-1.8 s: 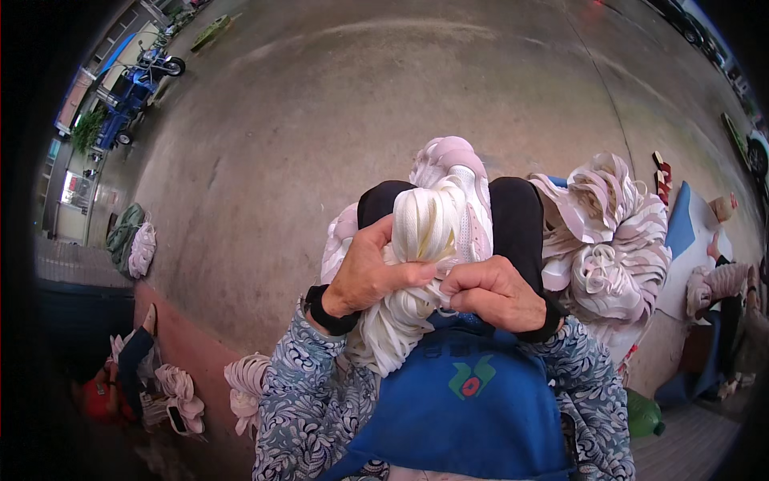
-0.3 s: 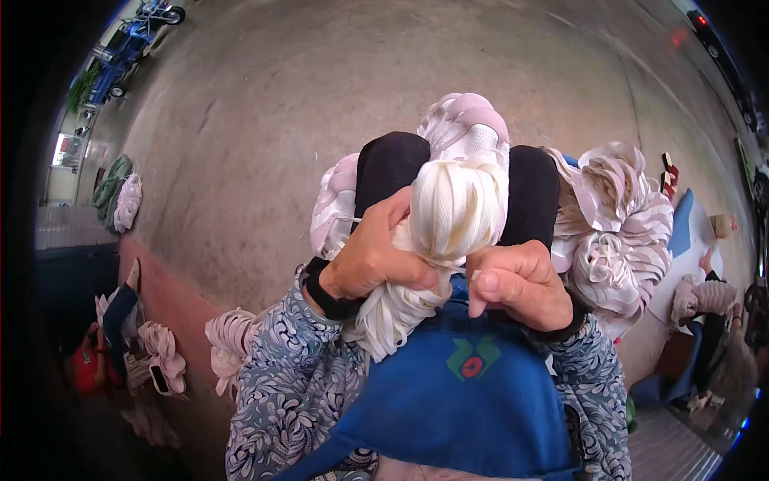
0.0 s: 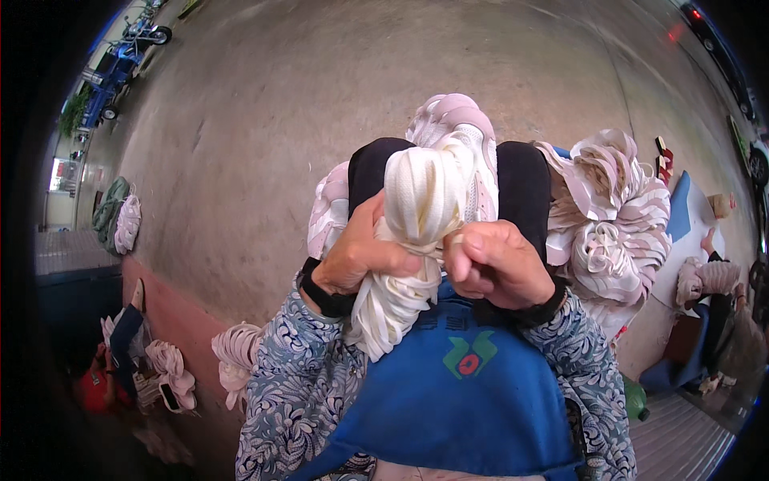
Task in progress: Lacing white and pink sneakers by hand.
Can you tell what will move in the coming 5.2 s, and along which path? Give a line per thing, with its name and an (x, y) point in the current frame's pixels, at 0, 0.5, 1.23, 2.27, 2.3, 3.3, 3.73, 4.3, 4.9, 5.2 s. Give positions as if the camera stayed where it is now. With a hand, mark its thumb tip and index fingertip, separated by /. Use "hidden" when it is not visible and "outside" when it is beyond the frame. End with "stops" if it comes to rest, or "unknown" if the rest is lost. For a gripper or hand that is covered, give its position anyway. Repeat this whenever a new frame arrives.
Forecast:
bundle of white shoelaces: (408, 250) (406, 244) (332, 230) (396, 236) (395, 236) (407, 236) (409, 249) (404, 242) (407, 247) (406, 252)
left hand: (419, 269)/(437, 199) (416, 244)/(424, 188) (300, 224)/(355, 183) (384, 240)/(373, 216) (386, 239)/(374, 216) (392, 245)/(380, 234) (385, 251)/(380, 247) (382, 251)/(374, 230) (392, 250)/(381, 242) (389, 250)/(382, 249)
right hand: (468, 241)/(455, 279) (463, 239)/(455, 280) (500, 192)/(492, 180) (415, 235)/(414, 218) (415, 235)/(414, 218) (428, 241)/(420, 217) (426, 251)/(415, 219) (424, 243)/(418, 228) (424, 248)/(420, 228) (420, 256)/(413, 225)

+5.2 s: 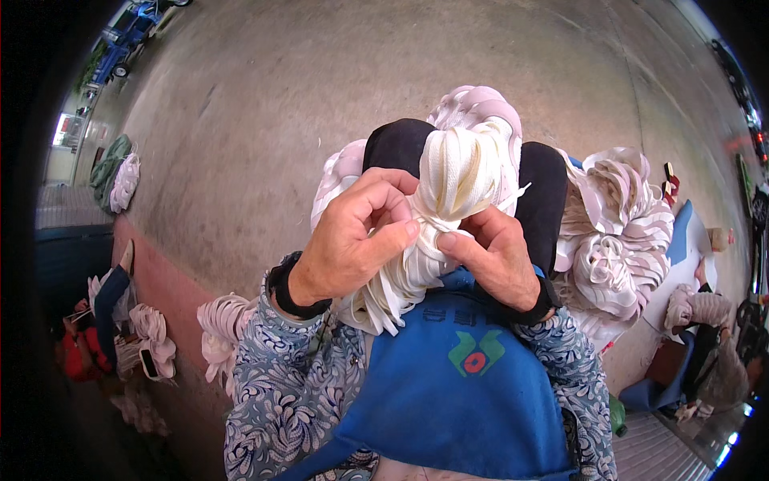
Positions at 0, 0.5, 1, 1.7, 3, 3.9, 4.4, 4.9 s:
bundle of white shoelaces: (428, 234) (419, 234) (422, 233) (386, 237) (348, 156) (403, 235) (411, 244) (215, 223)
left hand: (413, 229)/(404, 227) (394, 218)/(410, 204) (404, 229)/(405, 214) (374, 218)/(373, 215) (461, 206)/(477, 182) (390, 283)/(424, 219) (414, 280)/(448, 214) (146, 217)/(170, 185)
right hand: (442, 241)/(435, 208) (442, 242)/(434, 215) (445, 240)/(436, 216) (415, 238)/(417, 214) (419, 227)/(414, 236) (519, 234)/(529, 271) (524, 203)/(525, 248) (509, 204)/(497, 202)

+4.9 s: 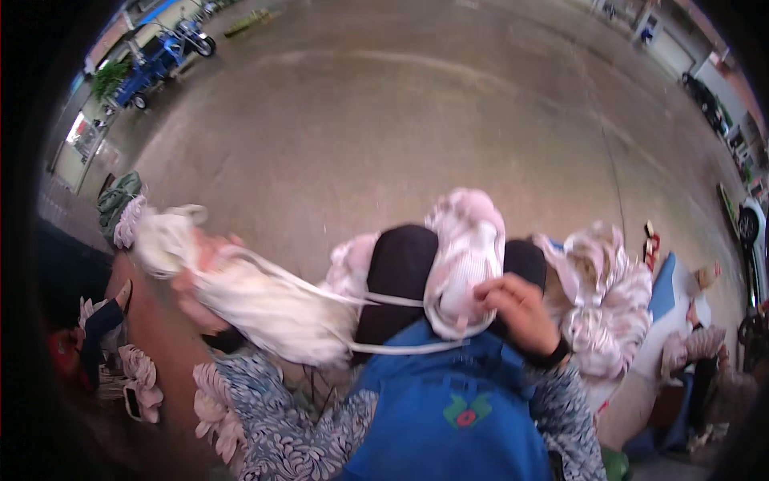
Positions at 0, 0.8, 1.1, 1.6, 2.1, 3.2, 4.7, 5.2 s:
bundle of white shoelaces: (246, 295) (161, 284) (143, 301) (462, 363) (446, 380) (475, 360) stops
left hand: (185, 275)/(211, 253) (67, 279)/(63, 261) (91, 283)/(86, 256) (451, 404)/(475, 355) (501, 380)/(495, 348) (437, 301)/(419, 297) (402, 306)/(396, 312) (403, 302)/(396, 309)
right hand: (494, 296)/(484, 294) (459, 413)/(443, 408) (468, 389)/(455, 387) (542, 318)/(532, 313) (524, 308)/(519, 297) (475, 311)/(489, 304) (498, 307)/(496, 321) (500, 306)/(497, 320)

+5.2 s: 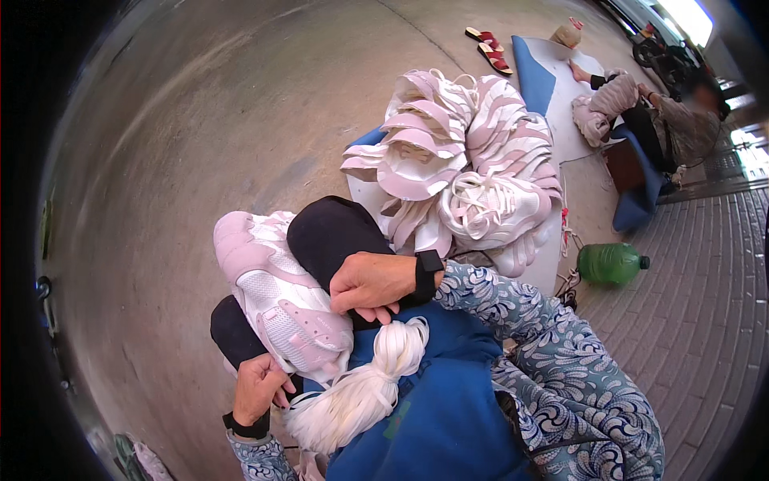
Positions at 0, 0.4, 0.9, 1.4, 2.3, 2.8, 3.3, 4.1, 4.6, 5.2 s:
left hand: (281, 373)/(284, 381) (284, 371)/(284, 381) outside unknown
right hand: (341, 307)/(357, 316) (344, 305)/(357, 315) (341, 299)/(353, 309) (344, 296)/(353, 305) stops

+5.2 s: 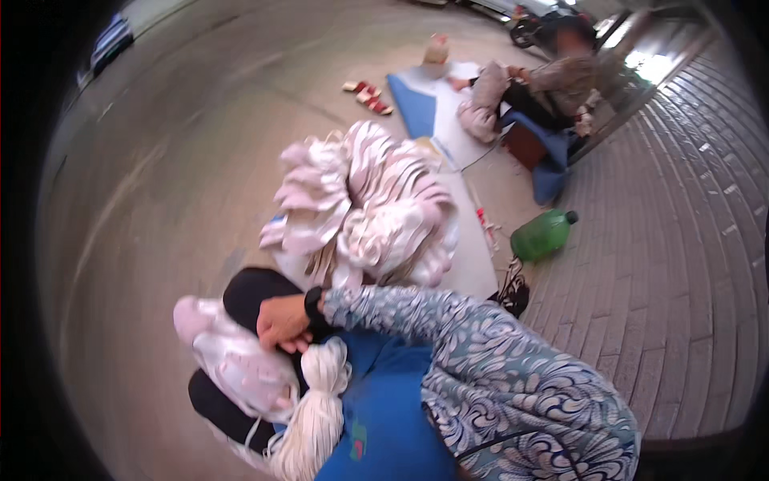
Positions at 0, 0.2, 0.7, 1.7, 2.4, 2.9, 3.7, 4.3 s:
bundle of white shoelaces: (315, 415) (315, 415) (315, 415) (315, 415) (315, 415) (315, 415) (315, 415) (325, 383)
left hand: outside outside outside (289, 398)/(245, 382) (299, 377)/(244, 359) (303, 379)/(250, 362) (293, 403)/(231, 371) (345, 394)/(313, 367)
right hand: (277, 340)/(290, 345) (277, 342)/(289, 346) (275, 341)/(285, 345) (273, 342)/(288, 345) (291, 352)/(295, 340) (297, 347)/(294, 339) (299, 339)/(303, 337) (339, 347)/(324, 346)

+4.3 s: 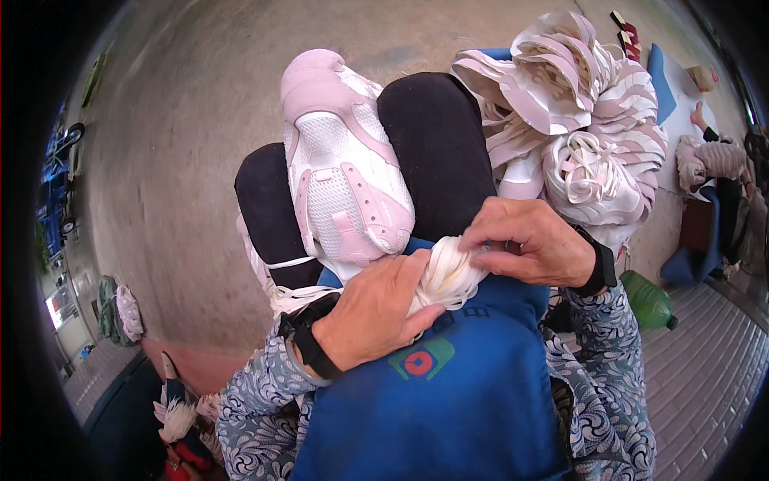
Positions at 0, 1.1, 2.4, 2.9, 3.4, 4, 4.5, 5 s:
bundle of white shoelaces: (427, 284) (445, 273) (293, 273) (386, 315) (387, 301) stops
single white shoelace: hidden hidden hidden (462, 188) (276, 322) (349, 201) (348, 185) (323, 204)
left hand: (435, 310)/(429, 256) (444, 303)/(435, 255) (264, 343)/(246, 281) (408, 314)/(429, 244) (137, 261)/(149, 196) (304, 235)/(275, 173) (383, 244)/(315, 171) (295, 240)/(277, 207)
right hand: (482, 263)/(468, 247) (483, 233)/(484, 227) (708, 130)/(709, 127) (381, 342)/(376, 342) (396, 366)/(393, 357) (437, 188)/(442, 150) (390, 171)/(401, 173) (441, 116)/(384, 115)

